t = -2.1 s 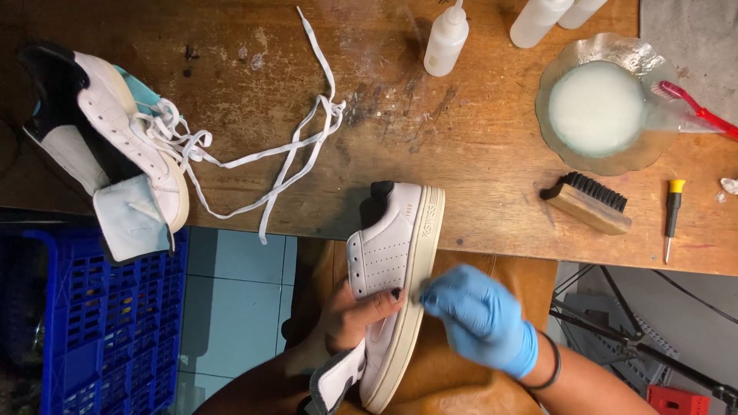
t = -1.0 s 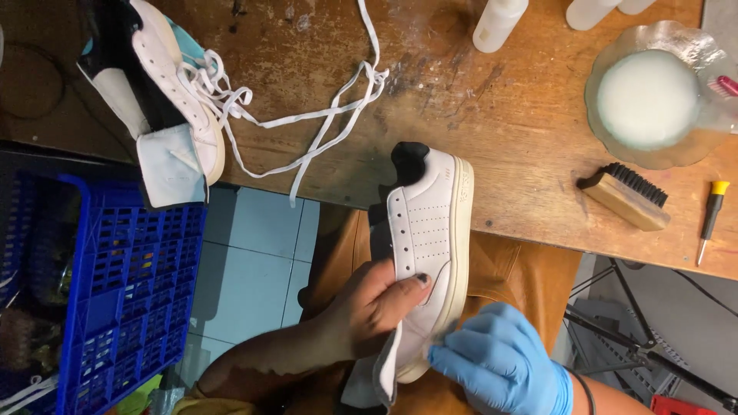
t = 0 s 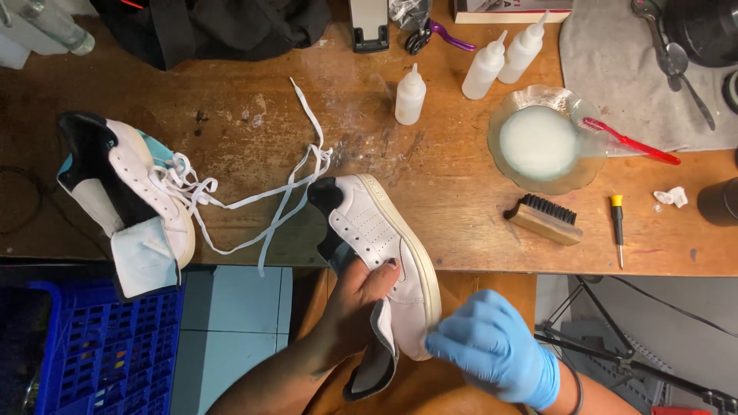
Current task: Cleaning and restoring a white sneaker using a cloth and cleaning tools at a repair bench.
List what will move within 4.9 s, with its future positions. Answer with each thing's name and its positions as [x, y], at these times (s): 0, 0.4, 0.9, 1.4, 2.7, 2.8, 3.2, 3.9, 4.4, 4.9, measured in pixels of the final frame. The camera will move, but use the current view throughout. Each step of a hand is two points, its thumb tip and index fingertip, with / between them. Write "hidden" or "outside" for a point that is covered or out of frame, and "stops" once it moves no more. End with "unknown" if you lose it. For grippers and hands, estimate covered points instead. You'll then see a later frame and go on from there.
white sneaker without laces: [386, 263] [376, 253] [390, 289] [394, 293] [405, 318] [410, 323] [386, 310] [392, 282] stops
small white cloth wad: [423, 363] [436, 354] [515, 301] [480, 254] [460, 262] [453, 262] [406, 262] hidden hidden hidden
left hand: [397, 262]/[406, 269] [379, 314]/[371, 249] [381, 309]/[383, 285] [408, 304]/[425, 280] [415, 299]/[439, 260] [415, 324]/[433, 262] [394, 298]/[388, 243] [409, 288]/[400, 237] stops
right hand: [459, 327]/[430, 329] [443, 353]/[435, 353] [510, 298]/[517, 317] [487, 252]/[489, 244] [463, 268]/[465, 256] [458, 270]/[459, 258] [416, 263]/[416, 256] [411, 279]/[407, 265] [421, 277]/[416, 265] [428, 269]/[425, 264]

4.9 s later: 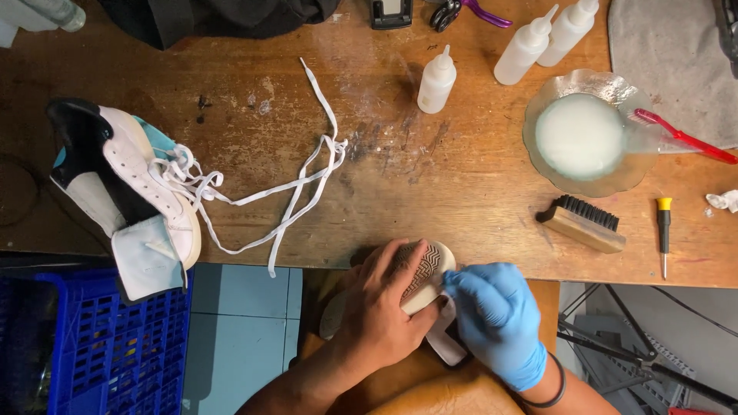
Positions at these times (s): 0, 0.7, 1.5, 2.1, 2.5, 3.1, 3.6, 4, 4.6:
white sneaker without laces: [420, 294] [418, 285] [422, 291] [424, 294] [420, 291] [423, 293] [418, 288] [423, 300] [423, 332]
left hand: [438, 302]/[424, 242] [435, 300]/[424, 239] [435, 300]/[425, 242] [433, 299]/[425, 242] [429, 301]/[424, 242] [434, 301]/[423, 241] [434, 304]/[424, 242] [432, 304]/[421, 246] [419, 330]/[423, 264]
right hand: [455, 281]/[453, 276] [442, 293]/[439, 280] [445, 289]/[442, 276] [451, 278]/[449, 267] [446, 287]/[439, 277] [451, 276]/[446, 265] [440, 298]/[437, 280] [452, 259]/[449, 262] [452, 263]/[451, 262]

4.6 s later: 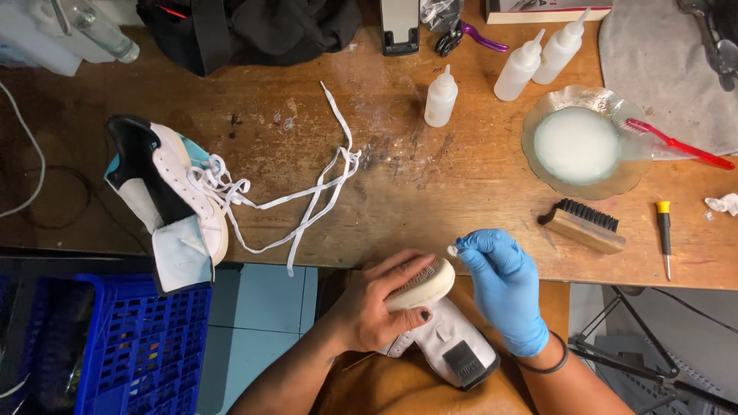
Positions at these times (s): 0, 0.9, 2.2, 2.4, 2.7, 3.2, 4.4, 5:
white sneaker without laces: [429, 311] [429, 294] stops
small white cloth wad: [453, 250] [453, 269] [453, 267] [453, 267] [452, 264] [455, 256] [451, 260] hidden
left hand: [425, 308]/[429, 251] [443, 303]/[444, 244] [436, 294]/[446, 241] stops
right hand: [457, 254]/[456, 253] [455, 274]/[459, 271] [447, 284]/[446, 278] [460, 273]/[460, 272] [459, 266]/[457, 267] [460, 259]/[461, 265] [468, 273]/[451, 270] [464, 277]/[450, 271]

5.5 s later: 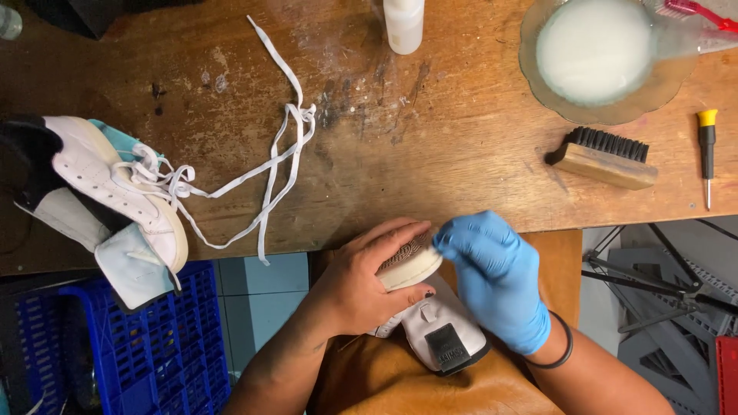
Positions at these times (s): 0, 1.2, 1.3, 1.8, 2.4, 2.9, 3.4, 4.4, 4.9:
white sneaker without laces: [417, 290] [419, 296] [418, 297] [419, 290] [417, 291] [420, 296] [417, 305] [385, 300] [389, 301]
left hand: [427, 289]/[426, 222] [429, 289]/[425, 220] [430, 290]/[425, 221] [428, 289]/[427, 224] [427, 289]/[427, 224] [429, 290]/[426, 225] [423, 298]/[424, 229] [397, 240]/[417, 219] [412, 231]/[419, 222]
right hand: [447, 246]/[438, 246] [441, 238]/[435, 237] [440, 239]/[433, 238] [446, 245]/[440, 245] [451, 256]/[444, 257] [445, 249]/[444, 245] [441, 251]/[440, 249] [446, 239]/[448, 232] [443, 241]/[452, 236]

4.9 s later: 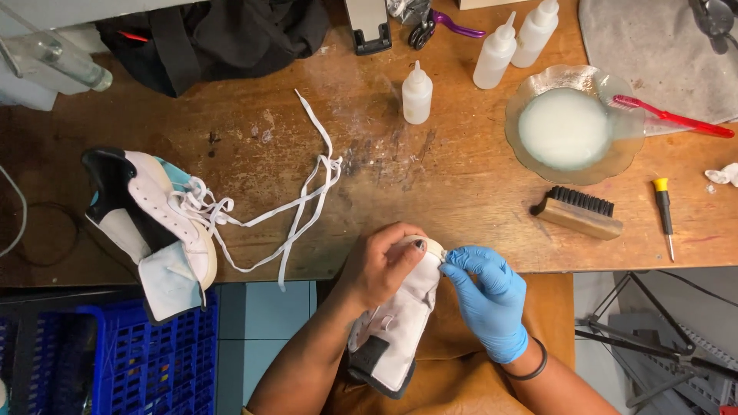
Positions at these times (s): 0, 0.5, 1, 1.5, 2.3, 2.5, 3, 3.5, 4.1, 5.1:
white sneaker without laces: [398, 309] [398, 307] [394, 308] [390, 307] [379, 311] [378, 312] [374, 312] [374, 317] [376, 324] [369, 324]
small white cloth wad: [444, 256] [442, 268] hidden hidden hidden [418, 268] [407, 271] [418, 293] hidden [436, 292]
left hand: [420, 249]/[425, 244] [415, 240]/[418, 245] [410, 239]/[412, 250] [399, 237]/[404, 250] [385, 243]/[395, 253] [383, 246]/[397, 256] [380, 249]/[397, 259] [377, 252]/[394, 264] [387, 254]/[402, 264] [374, 269]/[385, 268]
right hand: [445, 267]/[453, 262] [446, 272]/[447, 264] [441, 269]/[443, 260] [436, 273]/[435, 264] [428, 282]/[427, 272] [425, 276]/[428, 270] [422, 285]/[421, 276] [422, 288]/[423, 285] [427, 294]/[425, 286] [445, 292]/[440, 298]

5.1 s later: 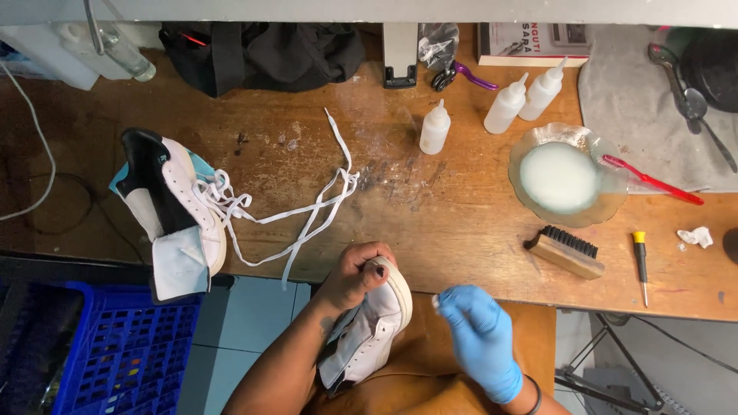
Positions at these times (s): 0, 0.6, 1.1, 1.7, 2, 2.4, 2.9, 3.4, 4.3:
white sneaker without laces: [371, 323] [373, 321] [384, 296] [383, 251] [388, 251] [390, 244] [402, 223] [377, 283] [393, 310]
small white cloth wad: [436, 302] [480, 242] hidden hidden hidden hidden hidden [469, 126] [422, 227]
translucent squeeze bottle: [435, 129] [435, 129] [435, 129] [431, 126] [451, 133] [437, 172] [455, 125] [442, 103] [442, 103]
left hand: [385, 270]/[391, 274] [363, 211]/[366, 208] [387, 202]/[397, 219] [381, 212]/[396, 223] [383, 202]/[398, 207] [389, 194]/[395, 210] [391, 196]/[399, 208] [392, 194]/[416, 205] [402, 219]/[423, 224]
right hand: [444, 303]/[439, 308] [487, 239]/[479, 234] [459, 110]/[456, 96] [443, 106]/[438, 97] [492, 95]/[493, 83] [475, 127]/[468, 118] [472, 108]/[470, 97] [471, 144]/[470, 133] [433, 229]/[423, 232]

